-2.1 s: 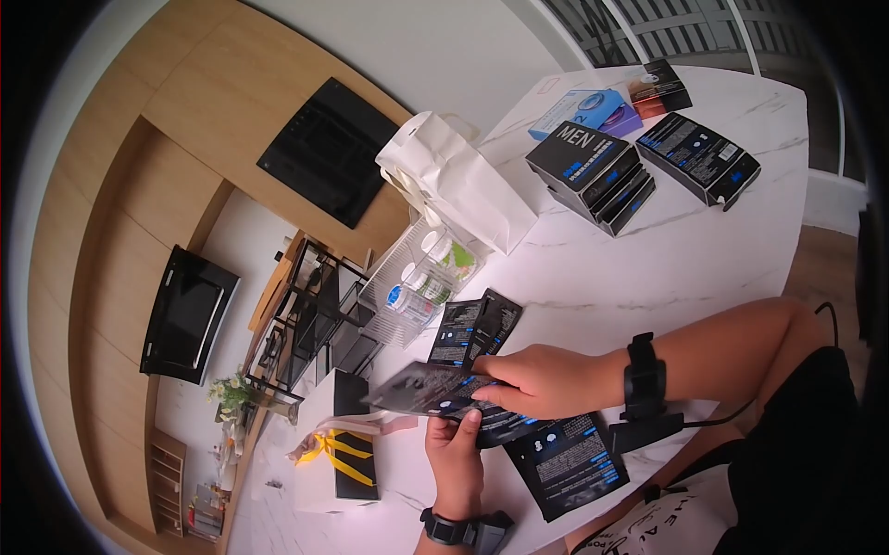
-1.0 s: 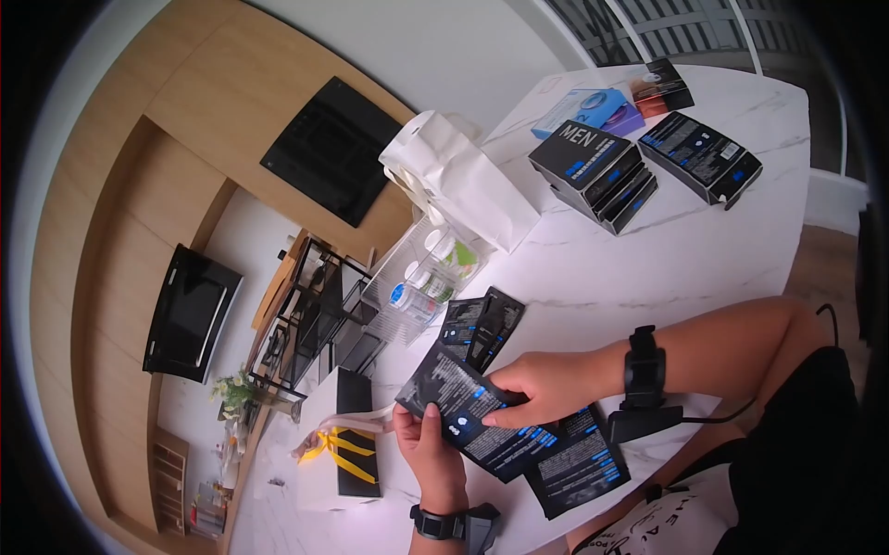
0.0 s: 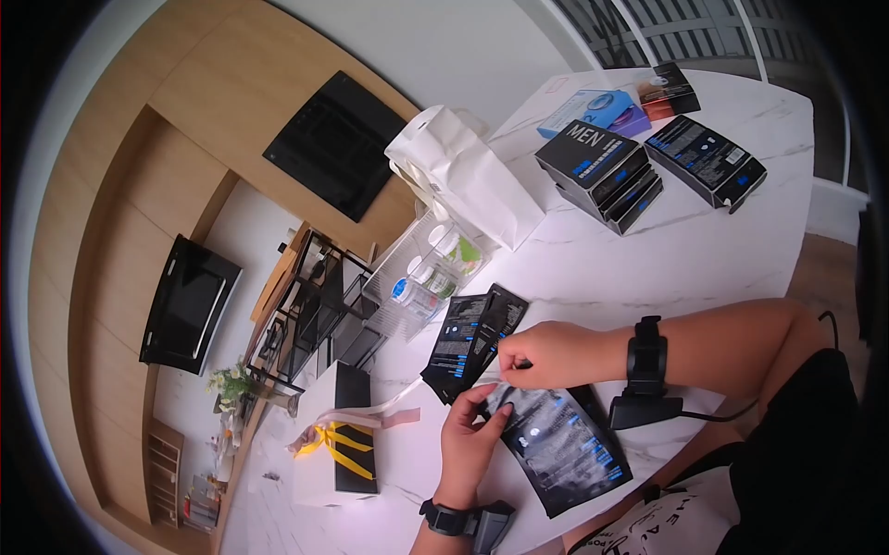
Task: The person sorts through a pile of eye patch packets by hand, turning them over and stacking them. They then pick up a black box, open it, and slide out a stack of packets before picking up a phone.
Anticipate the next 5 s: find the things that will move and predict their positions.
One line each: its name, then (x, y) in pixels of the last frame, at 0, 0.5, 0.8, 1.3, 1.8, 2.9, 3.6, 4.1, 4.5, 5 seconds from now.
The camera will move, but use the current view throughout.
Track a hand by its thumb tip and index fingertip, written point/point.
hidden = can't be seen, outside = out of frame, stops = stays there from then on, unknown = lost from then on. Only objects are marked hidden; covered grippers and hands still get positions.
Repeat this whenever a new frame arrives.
black MEN eye patch packet: (554, 447) (501, 508) stops
black MEN eye patch packet: (454, 341) (454, 341) (456, 342) (445, 345) (405, 367) (483, 447) (483, 453) (468, 425) (474, 415) (471, 417)
left hand: (510, 408)/(494, 388) (477, 397)/(459, 371) (465, 398)/(452, 373) (417, 389)/(420, 394) (390, 403)/(374, 399) (466, 408)/(466, 406) (469, 414)/(471, 418) (454, 412)/(457, 402) (468, 410)/(467, 398) (466, 413)/(465, 396)

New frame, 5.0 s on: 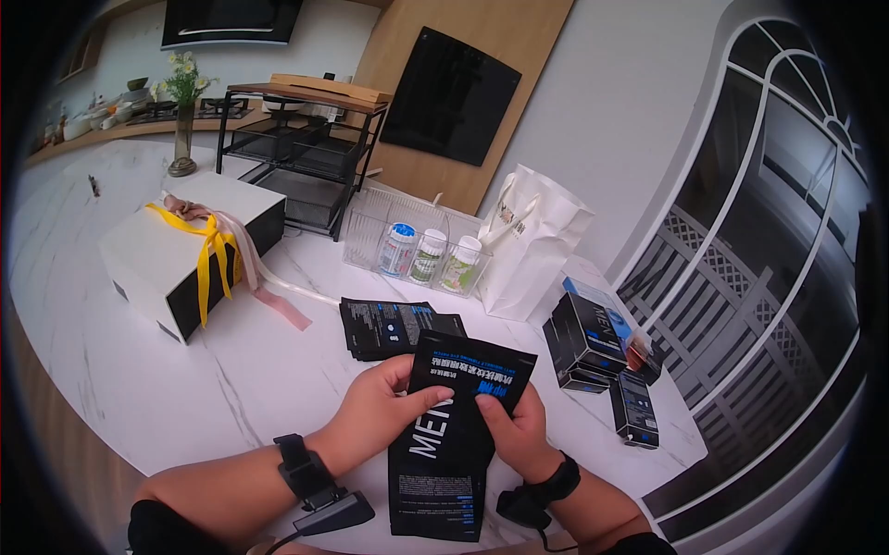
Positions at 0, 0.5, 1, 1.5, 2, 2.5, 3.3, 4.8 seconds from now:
black MEN eye patch packet: (461, 402) (468, 358) (475, 356) (491, 339) (501, 339) (502, 338) (464, 407) (468, 375)
left hand: (448, 394)/(447, 378) (444, 387)/(440, 378) (442, 385)/(435, 383) (452, 398)/(450, 396) (457, 410)/(456, 402) (450, 397)/(448, 387) stops
right hand: (481, 398)/(477, 376) (499, 381)/(489, 359) (489, 389)/(483, 369) (507, 367)/(497, 354) (493, 382)/(488, 365) (495, 379)/(490, 367) (509, 364)/(493, 351) (486, 380)/(480, 359)

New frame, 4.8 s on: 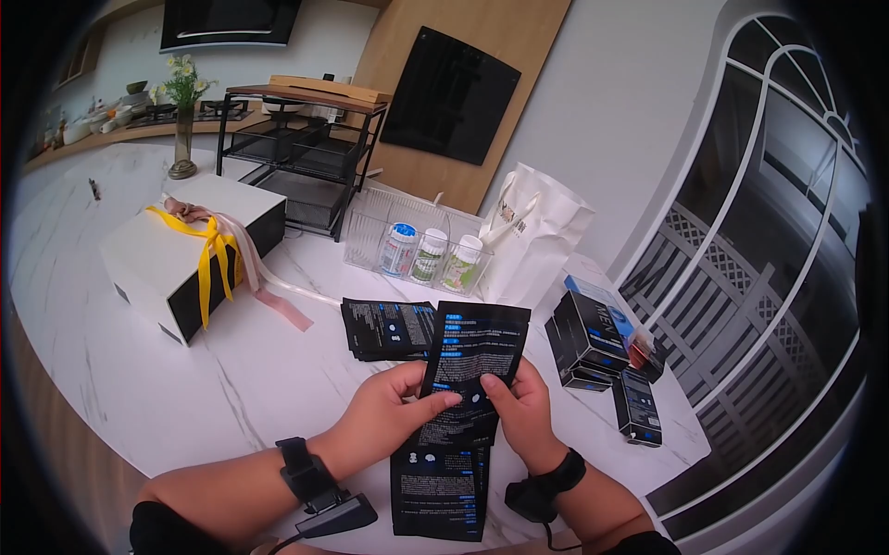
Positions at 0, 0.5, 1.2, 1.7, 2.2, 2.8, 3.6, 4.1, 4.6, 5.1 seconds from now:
black MEN eye patch packet: (469, 375) (473, 372) (474, 331) (479, 330) (495, 326) (487, 322) (455, 433) (460, 474) stops
black MEN eye patch packet: (389, 326) (389, 326) (389, 326) (389, 326) (389, 326) (389, 326) (389, 326) (389, 326) (397, 321) (380, 254)
left hand: (453, 396)/(453, 387) (449, 391)/(448, 383) (446, 384)/(439, 379) (449, 388)/(444, 380) (441, 384)/(439, 379) (450, 398)/(445, 391) (389, 350)/(396, 339) (403, 354)/(407, 308) (412, 348)/(408, 323) (445, 275)/(440, 255)
right hand: (487, 379)/(481, 358) (485, 391)/(483, 363) (485, 380)/(480, 360) (490, 379)/(483, 360) (485, 391)/(485, 367) (499, 370)/(491, 357) (462, 388)/(470, 369) (453, 398)/(456, 389) (458, 395)/(459, 389) (503, 360)/(498, 345)

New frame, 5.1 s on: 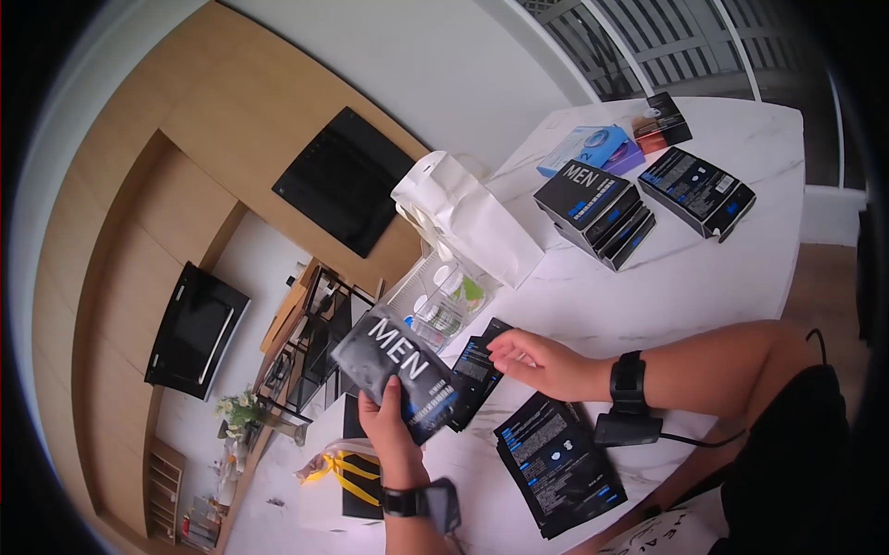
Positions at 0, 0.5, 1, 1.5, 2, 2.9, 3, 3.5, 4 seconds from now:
black MEN eye patch packet: (397, 372) (514, 398) (526, 399) (526, 395) (506, 372) (493, 362) (494, 360) (488, 355) (485, 351)
left hand: (396, 379)/(386, 367) (485, 385)/(494, 375) (492, 388)/(498, 381) (492, 389)/(499, 379) (495, 389)/(500, 383) (484, 385)/(490, 380) (487, 386)/(492, 382) (495, 389)/(497, 388) (488, 385)/(491, 380)
right hand: (498, 367)/(493, 353) (511, 354)/(510, 361) (506, 361)/(516, 358) (506, 352)/(518, 352) (507, 355)/(518, 348) (504, 365)/(518, 360) stops

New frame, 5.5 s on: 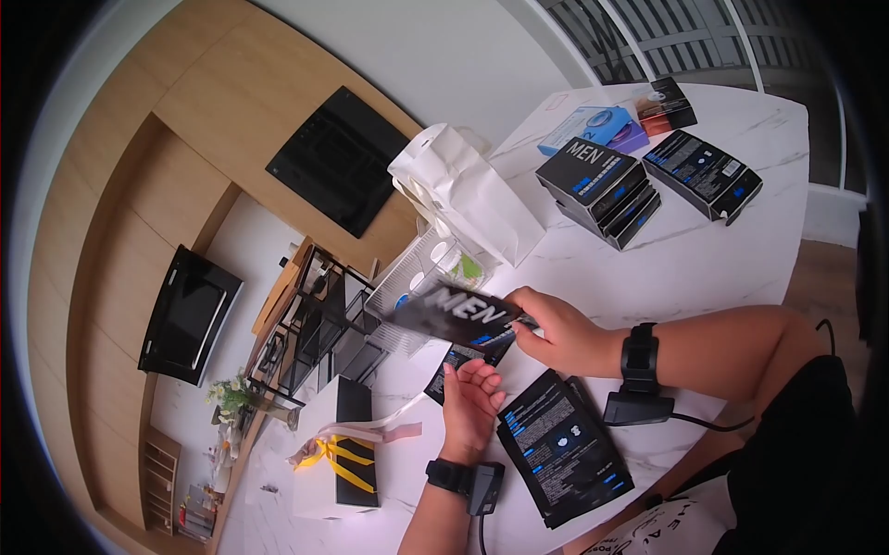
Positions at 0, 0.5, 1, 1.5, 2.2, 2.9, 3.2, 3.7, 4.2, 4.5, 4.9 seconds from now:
black MEN eye patch packet: (456, 315) (525, 395) (528, 406) (525, 384) (518, 374) (519, 373) (517, 375) (501, 360) (498, 366) (497, 352) (474, 337)
left hand: (442, 366)/(479, 363) (490, 371)/(496, 357) (488, 369)/(495, 359) (489, 371)/(496, 362) (490, 370)/(497, 359) (490, 373)/(495, 365) (487, 369)/(495, 360) (497, 369)/(498, 365) stops
right hand: (515, 327)/(509, 308) (515, 302)/(511, 313) (507, 353)/(512, 343) (509, 339)/(514, 332) (511, 339)/(521, 331) (504, 351)/(516, 336) (501, 351)/(517, 340) (508, 353)/(512, 337) (505, 363)/(512, 348) (505, 336)/(508, 323) (506, 352)/(510, 341)

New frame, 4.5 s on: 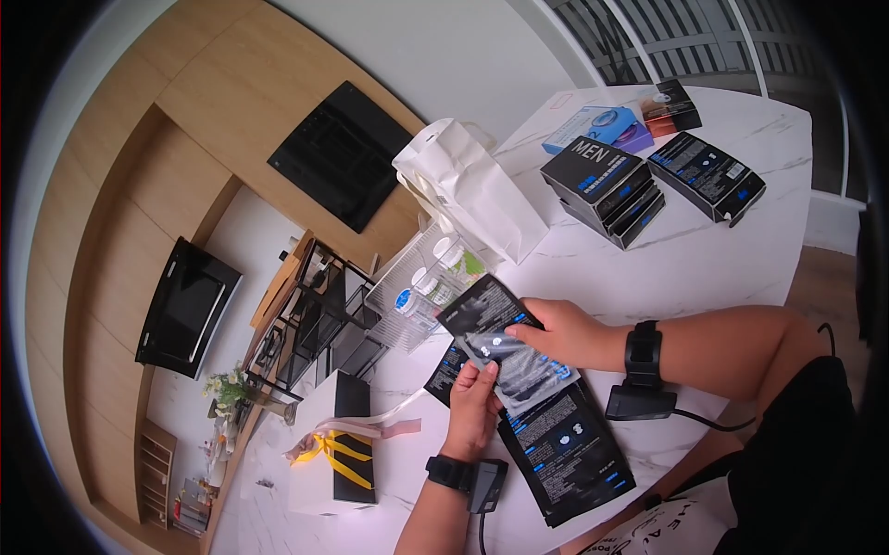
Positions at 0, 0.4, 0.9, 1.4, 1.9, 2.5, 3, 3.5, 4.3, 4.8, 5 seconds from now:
black MEN eye patch packet: (507, 345) (484, 330) (485, 325) (488, 320) (526, 360) (552, 439) (557, 446) stops
black MEN eye patch packet: (446, 373) (446, 373) (446, 373) (446, 373) (446, 373) (446, 373) (469, 348) (459, 354) (509, 371) (506, 382) (512, 372)
left hand: (496, 365)/(496, 356) (501, 367)/(501, 358) (503, 371)/(502, 361) (493, 365)/(498, 351) (477, 367)/(466, 341) (474, 383)/(444, 352) (453, 375)/(449, 361) (433, 374)/(430, 374) (488, 368)/(488, 352) (478, 362)/(485, 357) (484, 367)/(487, 356)
right hand: (509, 332)/(512, 319) (510, 348)/(514, 338) (512, 333)/(517, 324) (511, 334)/(511, 324) (509, 323)/(504, 284) (522, 395)/(519, 377) (529, 406)/(524, 392) (528, 403)/(525, 393) (508, 323)/(506, 330) (506, 334)/(520, 335) (510, 319)/(524, 322)

